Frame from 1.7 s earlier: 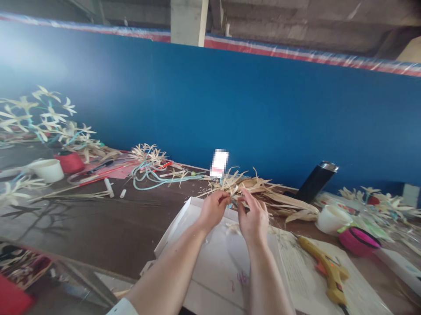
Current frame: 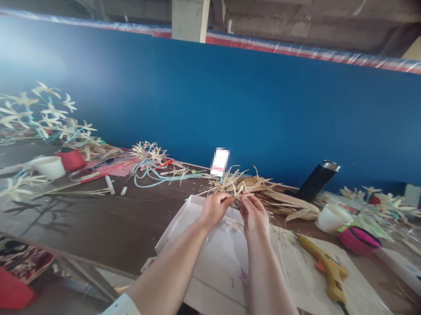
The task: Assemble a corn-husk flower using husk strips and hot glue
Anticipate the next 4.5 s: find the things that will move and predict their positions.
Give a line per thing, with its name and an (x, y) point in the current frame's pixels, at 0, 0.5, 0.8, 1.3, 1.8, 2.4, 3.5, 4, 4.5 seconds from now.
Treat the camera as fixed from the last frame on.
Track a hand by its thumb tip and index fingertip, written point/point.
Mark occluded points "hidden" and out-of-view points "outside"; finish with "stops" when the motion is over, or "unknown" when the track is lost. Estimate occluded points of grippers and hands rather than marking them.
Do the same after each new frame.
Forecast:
pale corn-husk flower on thin stem: (237, 194) (237, 193) (236, 193) (236, 193) (236, 194) (236, 193) (228, 190) stops
yellow hot glue gun: (327, 265) (327, 265) (327, 265) (327, 265) (327, 265) (327, 265) (327, 265) (322, 260) (341, 244)
right hand: (242, 196)/(245, 193) (241, 196)/(244, 192) (241, 196)/(243, 192) (240, 196)/(243, 193) (241, 196)/(243, 193) (240, 196)/(243, 192) (276, 239)/(275, 235) (313, 267)/(335, 291) (330, 260)/(337, 261)

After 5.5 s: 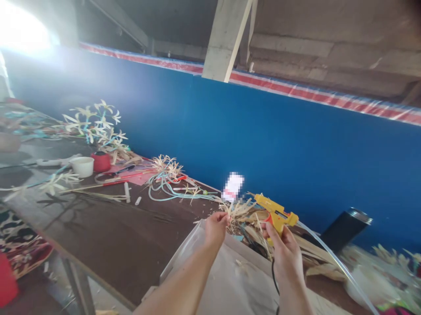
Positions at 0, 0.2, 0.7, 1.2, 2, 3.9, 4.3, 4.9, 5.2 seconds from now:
yellow hot glue gun: (278, 215) (281, 222) (270, 227) (266, 229) hidden (258, 230) (257, 230) (257, 229) (262, 229)
right hand: (269, 225)/(268, 221) (271, 230)/(272, 225) (261, 233)/(256, 230) (256, 233)/(259, 244) unknown

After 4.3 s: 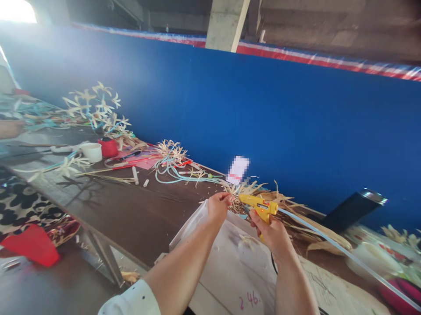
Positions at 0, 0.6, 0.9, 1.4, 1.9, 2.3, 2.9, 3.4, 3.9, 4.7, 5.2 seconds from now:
pale corn-husk flower on thin stem: (234, 194) (234, 194) (234, 194) (238, 194) (241, 193) (244, 194) (244, 198) stops
yellow hot glue gun: (261, 207) (260, 207) (266, 207) (347, 258) (348, 296) (347, 305) stops
left hand: (232, 195)/(233, 195) (232, 195)/(233, 195) (232, 196)/(233, 195) (235, 197)/(237, 197) (238, 197)/(239, 198) (241, 199)/(243, 200) (242, 200)/(244, 202) (244, 202)/(245, 203) stops

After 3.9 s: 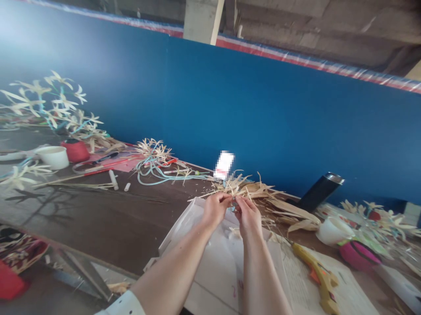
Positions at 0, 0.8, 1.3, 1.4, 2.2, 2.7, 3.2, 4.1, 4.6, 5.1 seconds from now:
right hand: (236, 195)/(237, 196) (236, 196)/(236, 197) (235, 196)/(235, 196) (236, 196)/(235, 196) (238, 195)/(244, 190) (238, 196)/(244, 189) (238, 199)/(243, 188) (230, 197)/(229, 196) (232, 197)/(231, 195) (234, 196)/(233, 196)

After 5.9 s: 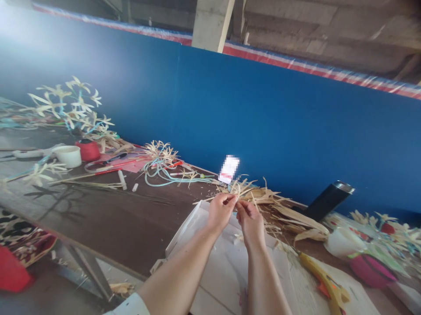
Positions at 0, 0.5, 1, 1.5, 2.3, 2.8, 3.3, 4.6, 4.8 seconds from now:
pale corn-husk flower on thin stem: (239, 193) (239, 194) (240, 195) (240, 195) (241, 195) (240, 195) (240, 195) (246, 201) (246, 200)
left hand: (236, 198)/(237, 196) (237, 198)/(238, 198) (239, 200)/(240, 198) (238, 200)/(239, 199) (240, 200)/(241, 198) (239, 199)/(240, 199) (238, 200)/(239, 200) (243, 206)/(244, 207) (242, 206)/(243, 207)
right hand: (238, 202)/(236, 202) (238, 202)/(237, 201) (240, 202)/(238, 202) (239, 202)/(238, 202) (240, 203)/(239, 203) (240, 202)/(238, 203) (252, 202)/(253, 195) stops

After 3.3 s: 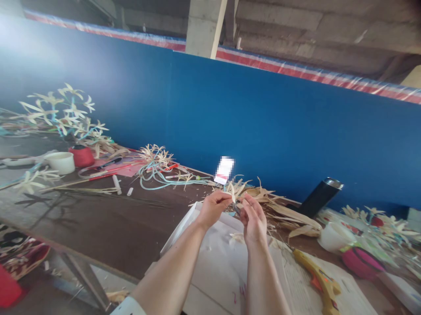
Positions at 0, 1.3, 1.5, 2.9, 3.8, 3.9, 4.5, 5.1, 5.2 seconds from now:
right hand: (245, 201)/(246, 195) (245, 201)/(246, 194) (244, 201)/(246, 195) (250, 200)/(248, 199) (260, 223)/(260, 218) (259, 228)/(257, 222) (249, 239)/(245, 236) (250, 230)/(248, 225) (250, 230)/(249, 224)

